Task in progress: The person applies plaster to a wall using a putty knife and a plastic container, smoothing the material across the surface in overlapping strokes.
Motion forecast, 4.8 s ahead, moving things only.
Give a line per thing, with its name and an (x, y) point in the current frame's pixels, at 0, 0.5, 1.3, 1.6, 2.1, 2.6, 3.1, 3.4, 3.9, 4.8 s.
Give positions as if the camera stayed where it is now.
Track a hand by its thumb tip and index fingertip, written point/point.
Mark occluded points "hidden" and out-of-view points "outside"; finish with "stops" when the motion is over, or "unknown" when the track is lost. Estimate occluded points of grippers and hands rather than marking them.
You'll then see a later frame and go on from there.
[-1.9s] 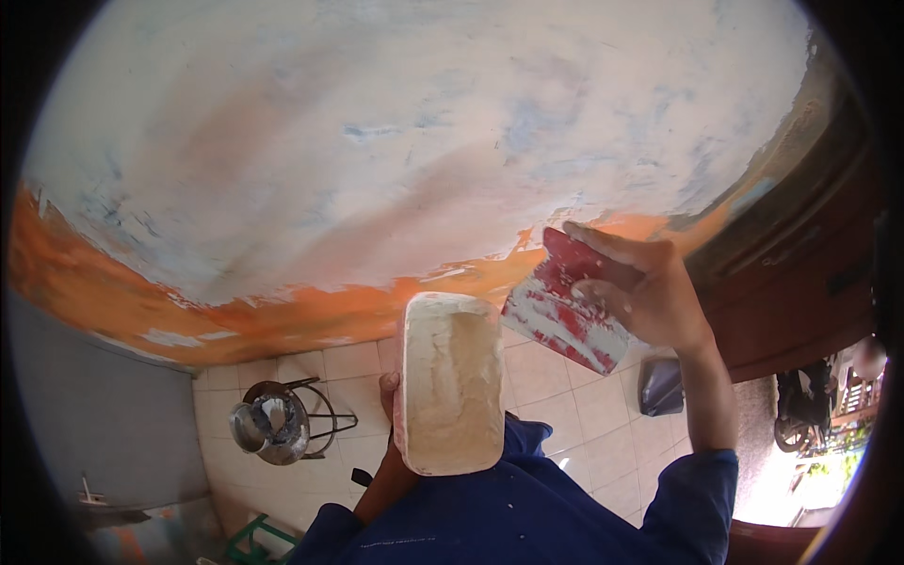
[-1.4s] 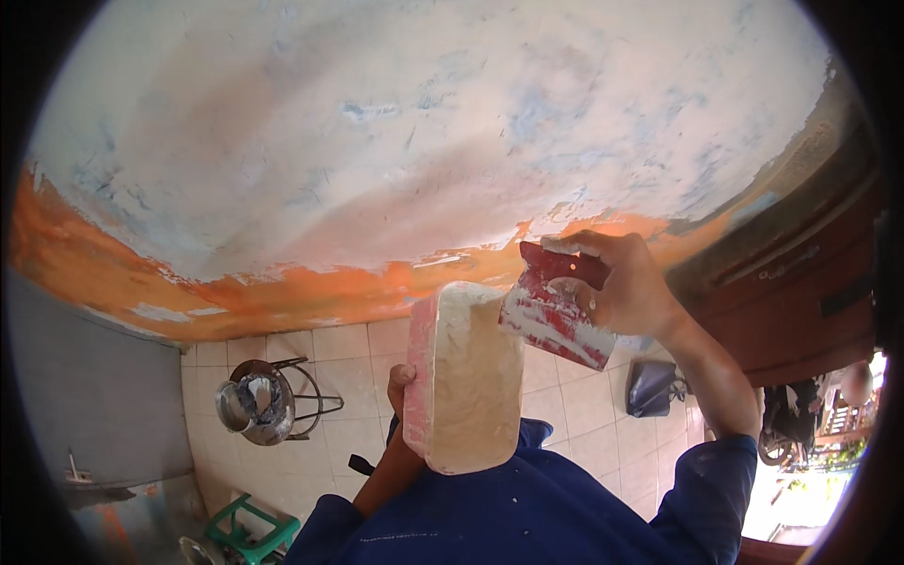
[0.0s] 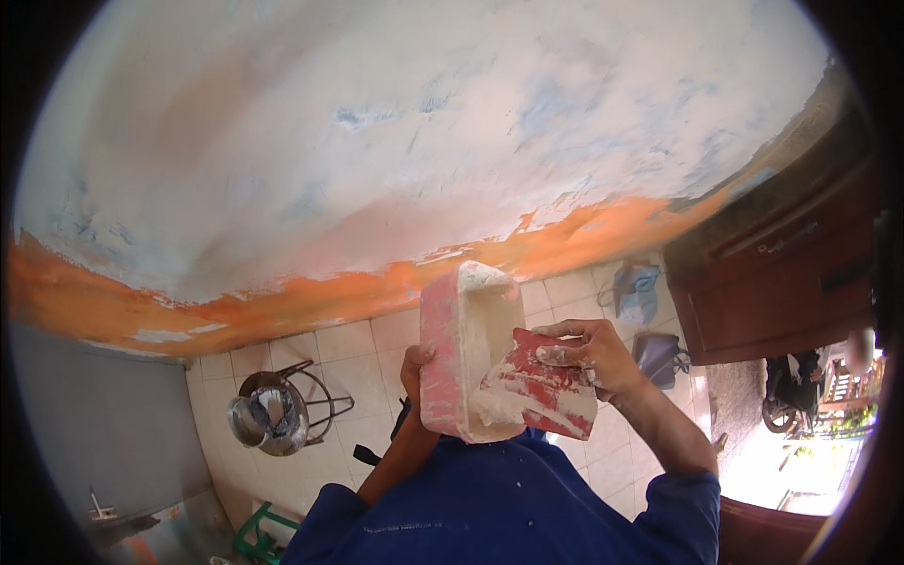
pink plastic plaster container: (469, 350) (476, 323) (538, 276) (506, 290) (393, 350) (378, 345) (373, 347) (370, 353) (371, 361) (352, 382)
red putty knife: (544, 383) (553, 352) (621, 243) (589, 226) (498, 290) (573, 75) (510, 27) outside (473, 98) (445, 100)
left hand: (426, 350)/(464, 312) (422, 317)/(464, 290) (557, 284)/(545, 248) (474, 305)/(495, 247) (347, 375)/(395, 302) (322, 359)/(364, 307) (314, 367)/(358, 307) (316, 373)/(356, 319) (314, 388)/(354, 327) (302, 397)/(333, 347)
right hand: (544, 355)/(535, 336) (580, 331)/(542, 327) (650, 261)/(624, 228) (627, 246)/(601, 213) (533, 297)/(505, 256) (617, 134)/(609, 92) (514, 87)/(479, 34) (580, 33)/outside (498, 151)/(457, 115) (479, 152)/(434, 115)

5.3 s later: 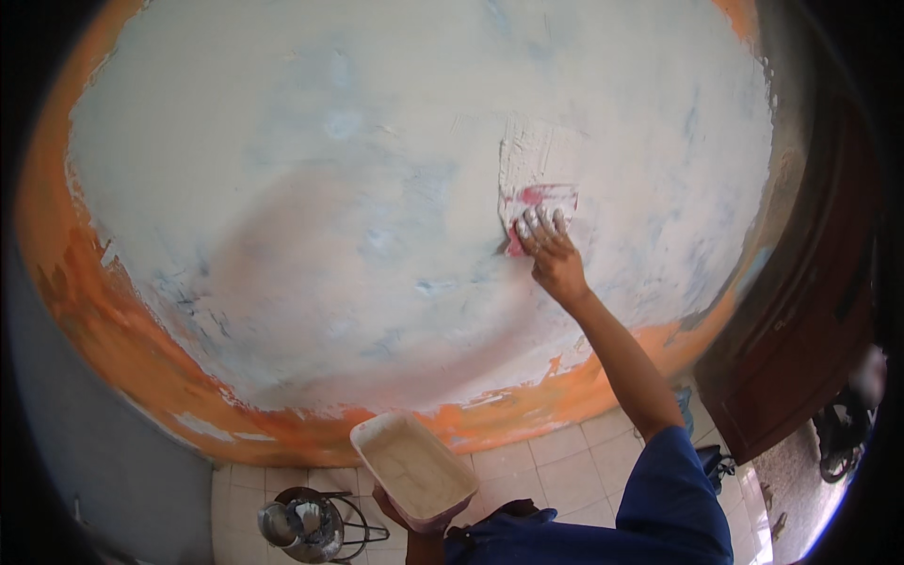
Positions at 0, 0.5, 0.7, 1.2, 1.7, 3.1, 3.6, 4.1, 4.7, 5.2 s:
pink plastic plaster container: (414, 470) (451, 464) (452, 470) (437, 480) (425, 477) (405, 477) (404, 485) (429, 479) (449, 485) (454, 485)
red putty knife: (538, 213) (535, 150) (513, 194) (526, 177) (496, 301) (448, 300) (563, 141) (518, 321) (497, 302) (559, 194)
left hand: (373, 482)/(401, 446) (409, 485)/(434, 443) (410, 488)/(433, 446) (396, 502)/(415, 460) (384, 498)/(408, 457) (359, 497)/(387, 459) (362, 504)/(387, 466) (386, 499)/(415, 461) (408, 505)/(430, 467) (413, 505)/(434, 468)
right hand: (542, 256)/(518, 225) (553, 192)/(526, 156) (522, 237)/(495, 205) (541, 226)/(514, 189) (507, 332)/(486, 314) (457, 336)/(433, 313) (573, 191)/(552, 153) (534, 349)/(514, 338) (499, 330)/(483, 312) (564, 242)/(549, 213)

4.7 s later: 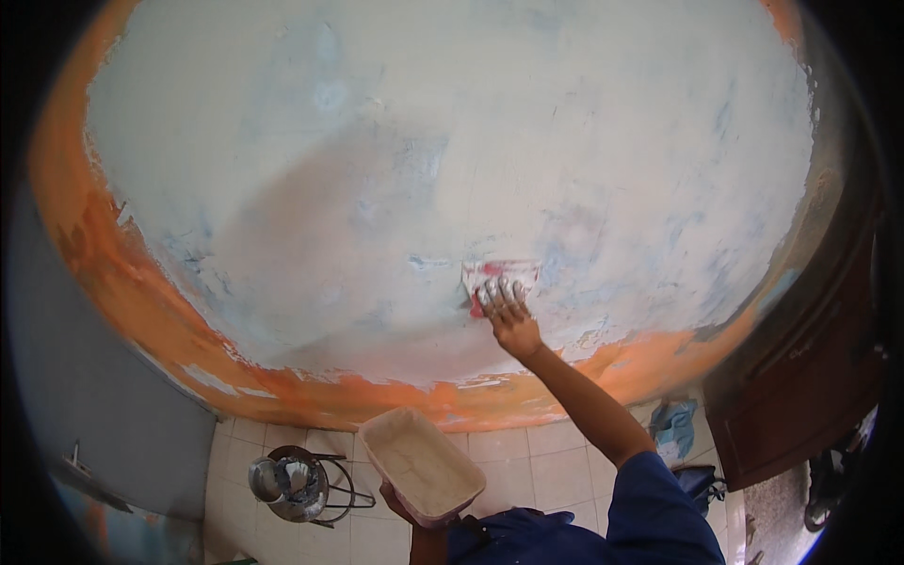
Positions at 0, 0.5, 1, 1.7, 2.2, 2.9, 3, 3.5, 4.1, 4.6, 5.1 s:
pink plastic plaster container: (422, 466) (427, 467) (439, 455) (438, 460) (443, 464) (430, 470) (426, 470) (409, 460) (430, 449) (436, 461) (435, 471)
red putty knife: (499, 285) (569, 179) (519, 328) (535, 236) (563, 111) (516, 155) (493, 145) (486, 296) (559, 134) (537, 247) (588, 144)
left hand: (378, 479)/(406, 445) (382, 480)/(410, 446) (393, 471)/(424, 437) (395, 474)/(423, 444) (400, 481)/(425, 448) (386, 485)/(415, 453) (381, 484)/(409, 452) (362, 477)/(389, 440) (385, 458)/(415, 427) (391, 478)/(418, 444) (407, 502)/(408, 458)
right hand: (498, 315)/(482, 294) (571, 231)/(554, 198) (527, 353)/(510, 339) (537, 281)/(517, 253) (575, 163)/(550, 118) (527, 210)/(505, 172) (508, 192)/(477, 155) (504, 337)/(481, 312) (563, 184)/(538, 143) (552, 284)/(526, 256) (593, 193)/(573, 157)

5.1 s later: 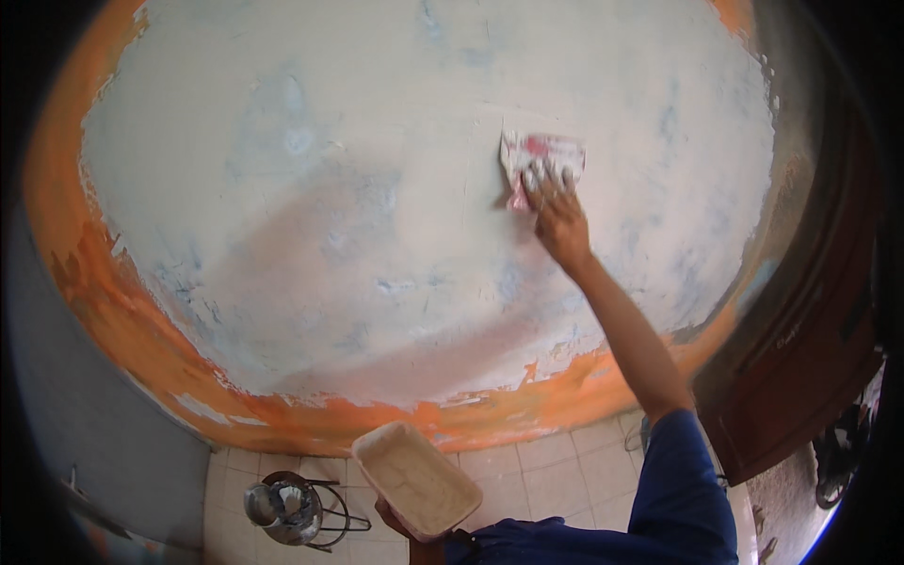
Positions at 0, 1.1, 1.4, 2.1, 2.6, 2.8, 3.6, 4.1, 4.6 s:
red putty knife: (541, 165) (491, 218) (486, 329) (484, 358) (510, 312) (503, 303) (503, 345) (554, 304) (526, 304)
left hand: (389, 508)/(393, 471) (376, 495)/(401, 464) (369, 501)/(389, 463) (365, 496)/(389, 464) (365, 489)/(394, 455) (367, 488)/(396, 458) (369, 476)/(403, 448) (368, 481)/(395, 454) (388, 488)/(395, 456)
right hand: (551, 211)/(527, 179) (502, 263)/(479, 237) (499, 354)/(479, 339) (497, 384)/(481, 364) (518, 324)/(521, 308) (512, 308)/(513, 302) (509, 342)/(507, 348) (555, 326)/(560, 303) (520, 331)/(510, 305)

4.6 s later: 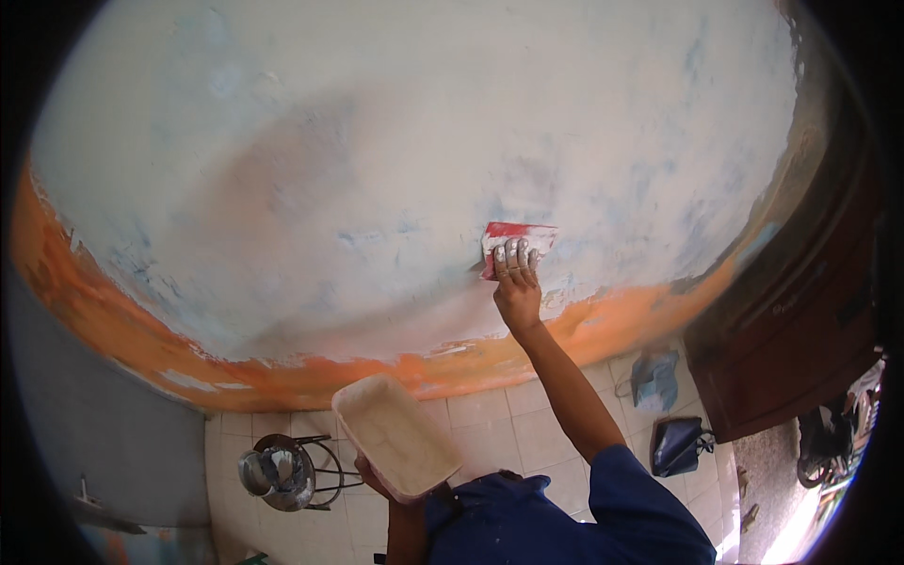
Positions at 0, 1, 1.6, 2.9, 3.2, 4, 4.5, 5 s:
pink plastic plaster container: (397, 438) (406, 451) (407, 449) (449, 468) (449, 475) stops
red putty knife: (516, 247) (493, 320) (497, 261) (473, 445) (459, 455) (450, 471) (457, 489) (458, 486)
left hand: (370, 462)/(376, 423) (396, 478)/(382, 436) (368, 471)/(384, 432) (395, 476)/(428, 437) (396, 483)/(425, 441) (395, 483)/(420, 453) (397, 489)/(416, 461) (397, 487)/(416, 458)
right hand: (509, 278)/(498, 248) (498, 334)/(485, 317) (495, 291)/(479, 269) (500, 448)/(499, 419) (481, 467)/(480, 434) (468, 486)/(467, 458) (471, 508)/(480, 480) (474, 502)/(478, 473)

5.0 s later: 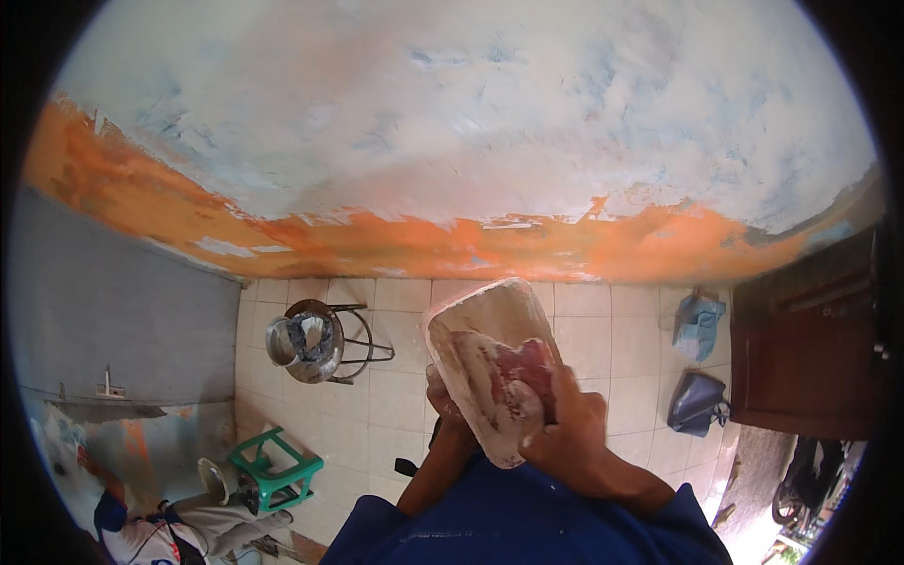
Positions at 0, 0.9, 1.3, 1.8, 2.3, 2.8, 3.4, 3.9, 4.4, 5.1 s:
pink plastic plaster container: (490, 369) (498, 375) (492, 376) (500, 368) (480, 357) (448, 343) (434, 341) (439, 341) (425, 339) (433, 343)
red putty knife: (508, 381) (494, 373) (503, 371) (535, 367) (628, 323) (654, 200) (595, 110) (597, 162) (580, 133) (636, 132)
left hand: (431, 371)/(459, 339) (434, 376)/(472, 337) (431, 368)/(468, 335) (437, 350)/(478, 322) (478, 343)/(505, 323) (429, 343)/(478, 320) (408, 346)/(460, 313) (410, 341)/(466, 312) (404, 338)/(453, 313) (407, 344)/(461, 315)
right hand: (521, 406)/(536, 370) (500, 382)/(508, 353) (518, 384)/(513, 358) (565, 360)/(548, 347) (658, 312)/(630, 286) (653, 224)/(657, 201) (592, 142)/(584, 107) (596, 183)/(596, 158) (580, 164)/(572, 130) (641, 149)/(635, 145)

